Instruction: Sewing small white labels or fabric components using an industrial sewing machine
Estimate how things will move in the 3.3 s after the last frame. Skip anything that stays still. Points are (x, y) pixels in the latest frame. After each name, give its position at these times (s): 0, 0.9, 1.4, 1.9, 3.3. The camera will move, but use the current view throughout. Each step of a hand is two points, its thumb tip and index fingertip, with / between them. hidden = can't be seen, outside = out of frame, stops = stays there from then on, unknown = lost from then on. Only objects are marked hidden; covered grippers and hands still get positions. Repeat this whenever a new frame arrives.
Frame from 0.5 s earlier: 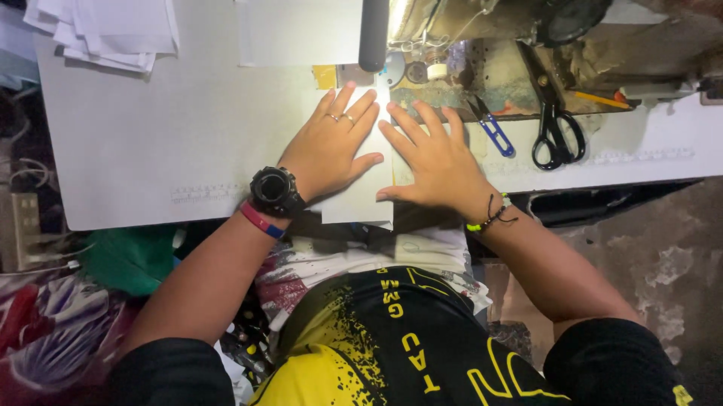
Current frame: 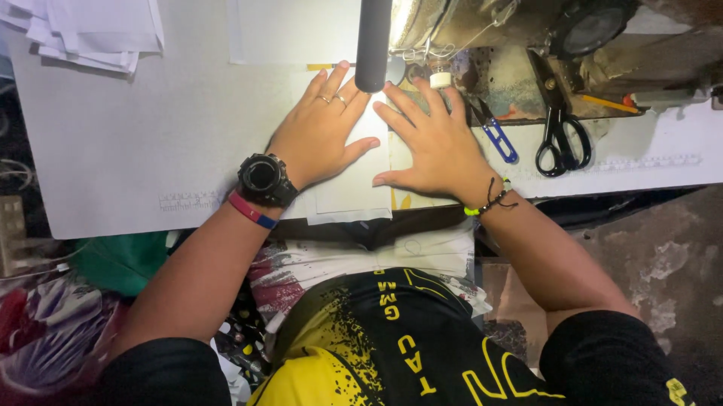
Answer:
white fabric piece: (351, 143) (355, 132) (351, 129) (347, 132) (346, 126)
left hand: (378, 143)/(370, 94) (381, 130)/(374, 80) (377, 127)/(374, 72) (329, 177)/(314, 122) (371, 177)/(369, 174)
right hand: (372, 183)/(378, 105) (596, 118)/(664, 94) (573, 129)/(624, 103) (378, 222)/(380, 192) (389, 215)/(392, 200)

